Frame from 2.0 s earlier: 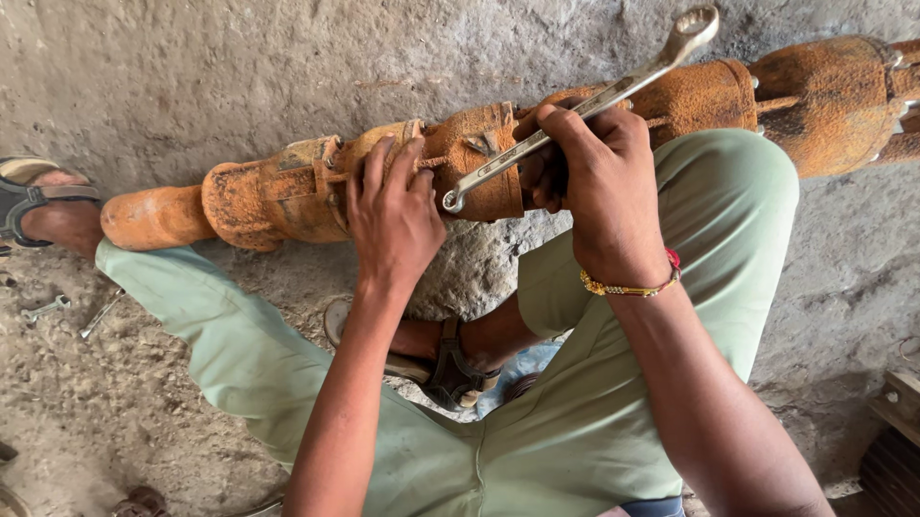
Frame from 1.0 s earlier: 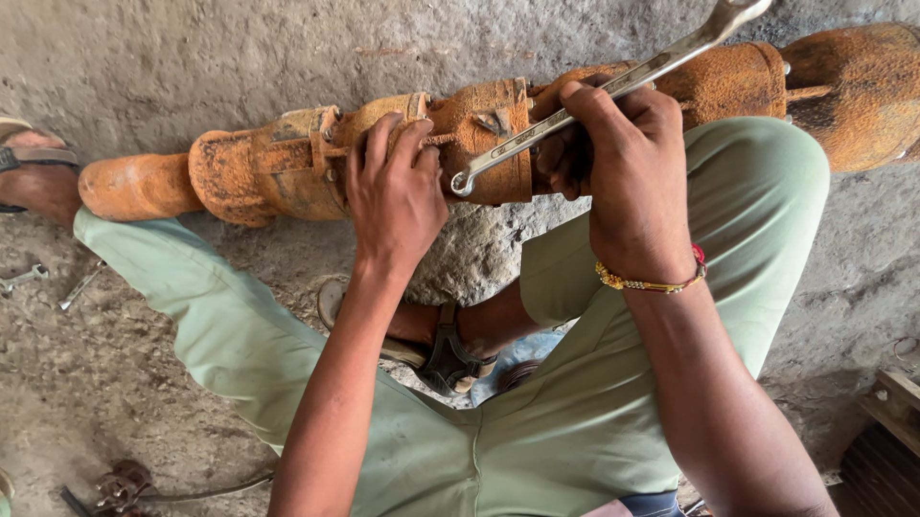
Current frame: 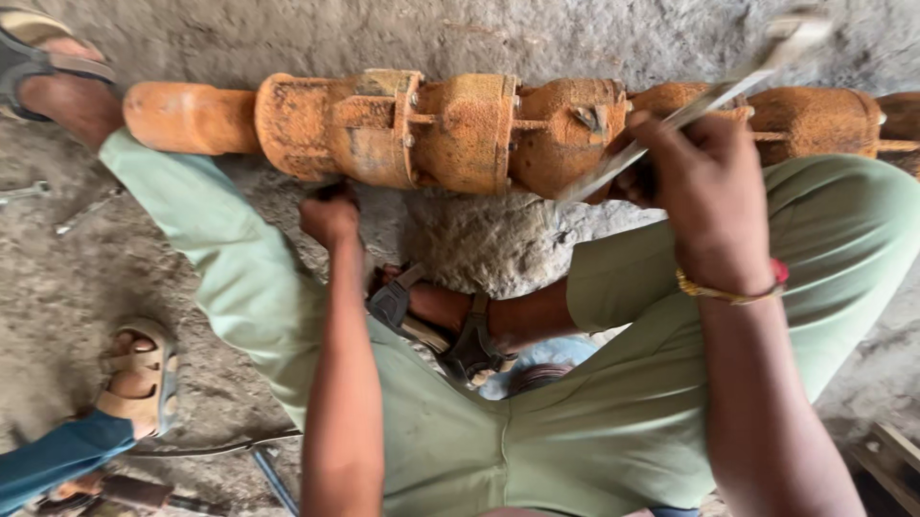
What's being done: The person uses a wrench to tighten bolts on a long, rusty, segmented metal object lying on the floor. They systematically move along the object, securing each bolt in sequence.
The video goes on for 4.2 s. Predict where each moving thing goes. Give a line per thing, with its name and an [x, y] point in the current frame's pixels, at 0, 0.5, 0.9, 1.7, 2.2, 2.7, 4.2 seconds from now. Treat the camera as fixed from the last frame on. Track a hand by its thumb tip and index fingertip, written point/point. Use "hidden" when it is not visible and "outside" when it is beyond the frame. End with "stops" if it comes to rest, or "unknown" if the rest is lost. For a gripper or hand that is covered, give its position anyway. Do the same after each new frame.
long silver ring wrench: [693, 111] [590, 281] [592, 264] [603, 240] [595, 242] [582, 267] [580, 293]
left hand: [340, 189]/[336, 192] [353, 161]/[338, 161] [341, 177]/[329, 171] [562, 187]/[550, 123] [537, 178]/[575, 167] [522, 176]/[579, 175] [514, 201]/[537, 166]
right hand: [641, 123]/[620, 154] [561, 257]/[574, 255] [571, 230]/[596, 244] [571, 223]/[583, 233] [539, 210]/[558, 216] [483, 311]/[460, 261] [551, 239]/[572, 288]

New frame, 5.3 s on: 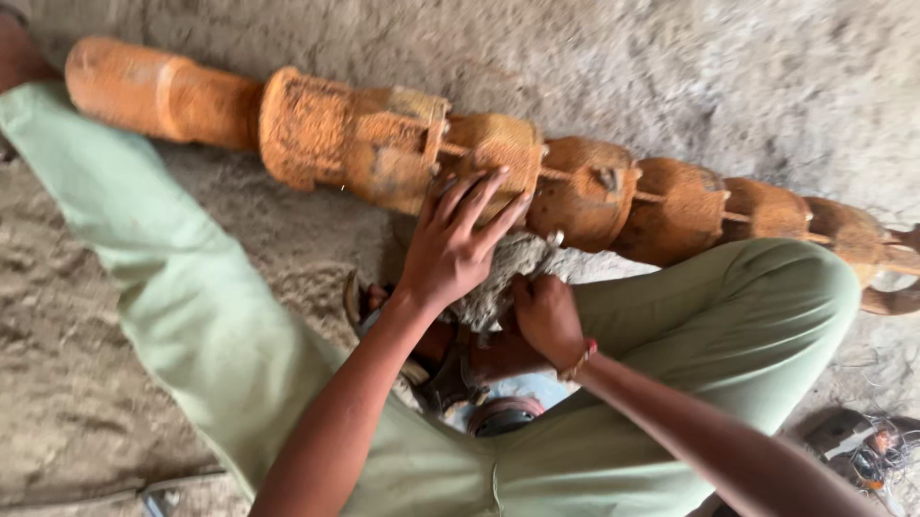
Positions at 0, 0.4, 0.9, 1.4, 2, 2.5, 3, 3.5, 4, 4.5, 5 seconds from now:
long silver ring wrench: [523, 287] [548, 303] [564, 273] [554, 315] [580, 264] [510, 284] [577, 295] [539, 306] [513, 285] [560, 303] [543, 304]
left hand: [477, 228]/[526, 194] [527, 229]/[525, 223] [523, 236]/[513, 238] [518, 228]/[517, 222] [483, 216]/[505, 170] [498, 221]/[513, 172] stops
right hand: [517, 278]/[522, 293] [545, 277]/[548, 312] [555, 247]/[566, 283] [536, 287]/[559, 317] [567, 267]/[524, 237] [505, 279]/[519, 288] [558, 289]/[548, 281] [528, 285]/[539, 305] [508, 275]/[518, 287] [551, 288]/[539, 292] [544, 287]/[549, 284]

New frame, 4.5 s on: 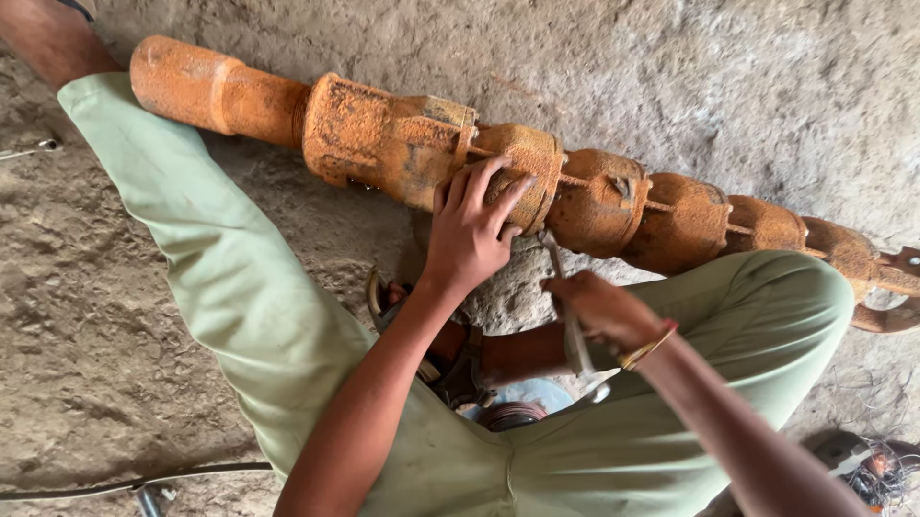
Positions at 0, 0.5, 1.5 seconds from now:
long silver ring wrench: [569, 312] [551, 314] [521, 274]
right hand: [561, 298]/[549, 301] [553, 298]/[558, 295] [504, 268]/[513, 288]

